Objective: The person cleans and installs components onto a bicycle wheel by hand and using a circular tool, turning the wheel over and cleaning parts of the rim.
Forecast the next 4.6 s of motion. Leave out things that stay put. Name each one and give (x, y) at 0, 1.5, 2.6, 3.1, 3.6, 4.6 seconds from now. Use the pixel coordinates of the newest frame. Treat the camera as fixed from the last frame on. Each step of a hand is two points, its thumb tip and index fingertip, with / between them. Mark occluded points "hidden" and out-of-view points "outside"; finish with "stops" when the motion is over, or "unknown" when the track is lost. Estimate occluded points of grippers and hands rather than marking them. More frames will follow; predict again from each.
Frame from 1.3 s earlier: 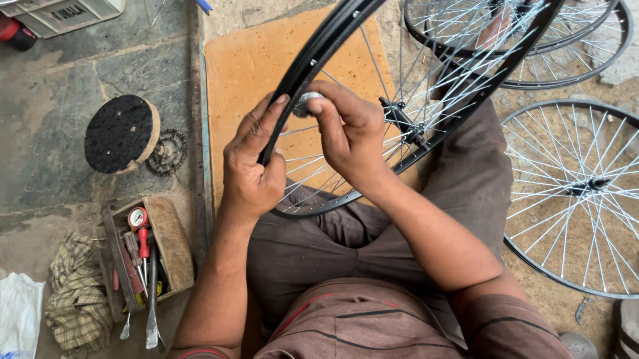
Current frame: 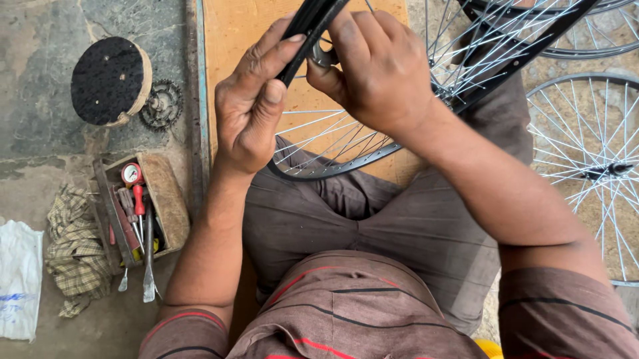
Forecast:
black spoked bicycle wheel: (434, 75) (450, 29) (453, 27) (463, 18) (452, 20) (455, 37)
round silver spoke wrench: (323, 54) (392, 26) (367, 11) (379, 25) (382, 11) (398, 8)
left hand: (277, 85)/(295, 47) (318, 93)/(324, 39) (315, 107)/(314, 51) (323, 107)/(332, 52) (325, 104)/(331, 43) (338, 101)/(351, 43)
right hand: (314, 57)/(327, 6) (367, 51)/outside (339, 42)/outside (352, 48)/(382, 10) (369, 28)/outside (383, 29)/outside

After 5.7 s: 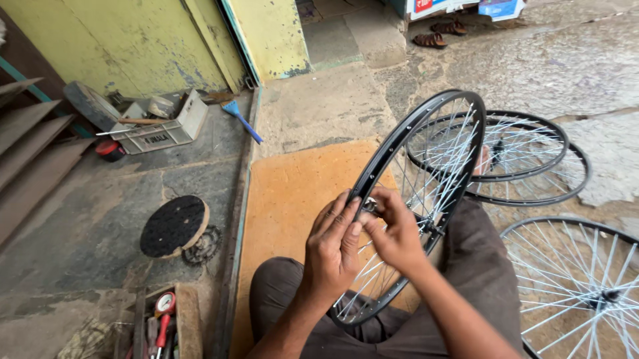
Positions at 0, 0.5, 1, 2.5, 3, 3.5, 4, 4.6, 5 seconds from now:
black spoked bicycle wheel: (414, 204) (417, 203) (423, 206) (429, 222) (415, 223) (401, 233) (404, 235) (400, 240) (418, 217)
round silver spoke wrench: (369, 206) (374, 216) (376, 212) (358, 208) (377, 214) (347, 289) (327, 274) (343, 257) (357, 257)
left hand: (356, 223)/(355, 200) (365, 225)/(363, 200) (365, 224)/(365, 200) (323, 254)/(329, 208) (327, 246)/(321, 215) (330, 261)/(322, 226) (331, 264)/(323, 230) (330, 320)/(316, 283) (340, 287)/(325, 249)
right hand: (364, 214)/(366, 200) (370, 227)/(372, 212) (380, 192)/(379, 211) (354, 220)/(358, 192) (372, 228)/(383, 204) (343, 303)/(345, 270) (324, 278)/(325, 265) (343, 277)/(343, 258) (357, 276)/(355, 254)

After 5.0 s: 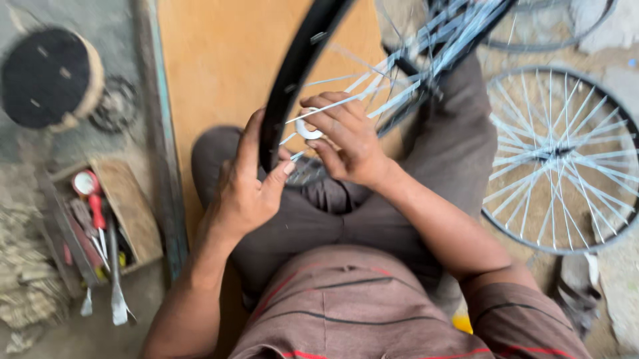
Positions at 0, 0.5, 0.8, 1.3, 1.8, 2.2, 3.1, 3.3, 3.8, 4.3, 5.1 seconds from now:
black spoked bicycle wheel: (399, 65) (386, 51) (369, 80) (370, 56) (376, 59) (379, 71) (393, 52) (401, 47) (412, 60) (427, 71) (411, 82)
round silver spoke wrench: (310, 124) (340, 38) (327, 72) (328, 39) hidden hidden hidden hidden (364, 92) (366, 70) (354, 70)
left hand: (288, 162)/(265, 113) (337, 62)/outside (316, 58)/outside (322, 38)/outside (322, 78)/(354, 29) (355, 94)/(349, 64) (351, 184)/(340, 124) (334, 179)/(335, 118) (317, 169)/(329, 103) (311, 156)/(325, 91) (318, 124)/(337, 46)
right hand: (309, 147)/(307, 120) (339, 36)/(330, 49) (336, 67)/(327, 48) (336, 49)/(326, 26) (358, 37)/(332, 56) (373, 84)/(351, 57) (377, 54)/(367, 28) (365, 61)/(385, 4) (363, 101)/(361, 63) (375, 53)/(359, 87) (361, 63)/(351, 56)

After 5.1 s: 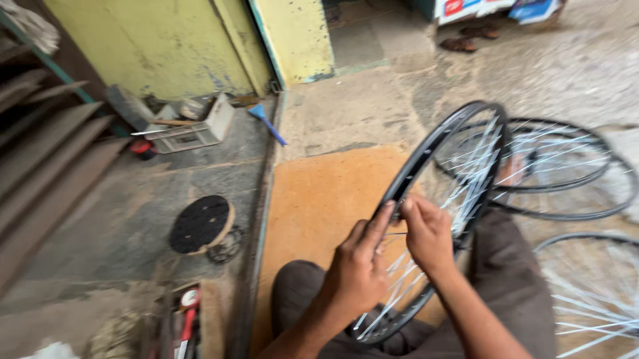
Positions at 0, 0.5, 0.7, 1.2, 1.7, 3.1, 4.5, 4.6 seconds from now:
black spoked bicycle wheel: (434, 219) (438, 204) (433, 200) (438, 200) (445, 200) (426, 201) (444, 206) (445, 205)
round silver spoke wrench: (398, 211) (398, 210) (398, 209) (401, 201) (404, 213) (389, 188) (412, 198) (409, 196)
left hand: (372, 246)/(384, 198) (362, 245)/(375, 199) (368, 244)/(381, 201) (370, 245)/(383, 200) (374, 249)/(390, 203) (354, 256)/(358, 214) (358, 255)/(372, 213) (358, 254)/(372, 213)
right hand: (403, 207)/(396, 203) (377, 218)/(386, 195) (389, 221)/(383, 200) (399, 207)/(396, 192) (388, 209)/(385, 199) (396, 195)/(396, 184) (392, 198)/(416, 182) (400, 198)/(415, 183)

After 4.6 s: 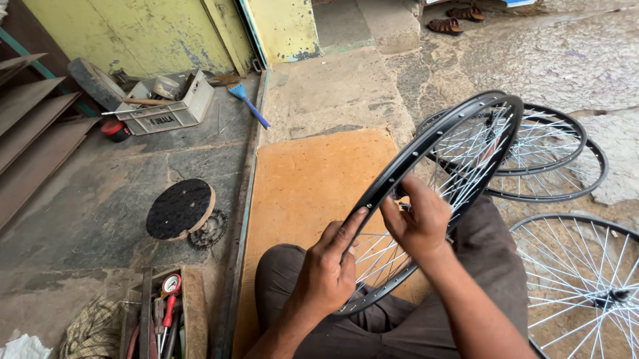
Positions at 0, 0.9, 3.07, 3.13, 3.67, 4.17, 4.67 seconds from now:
black spoked bicycle wheel: (434, 199) (421, 207) (330, 239) (364, 238) (376, 236) (433, 213) (439, 222)
round silver spoke wrench: (398, 190) (377, 176) hidden (337, 275) (315, 253) (342, 227) (341, 250)
left hand: (347, 249)/(361, 207) (314, 225)/(312, 183) (312, 289)/(300, 263) (313, 289)/(301, 264) (313, 287)/(299, 256) (329, 266)/(325, 221) (457, 129)/(461, 109)
right hand: (389, 192)/(405, 176) (382, 174)/(383, 161) unknown

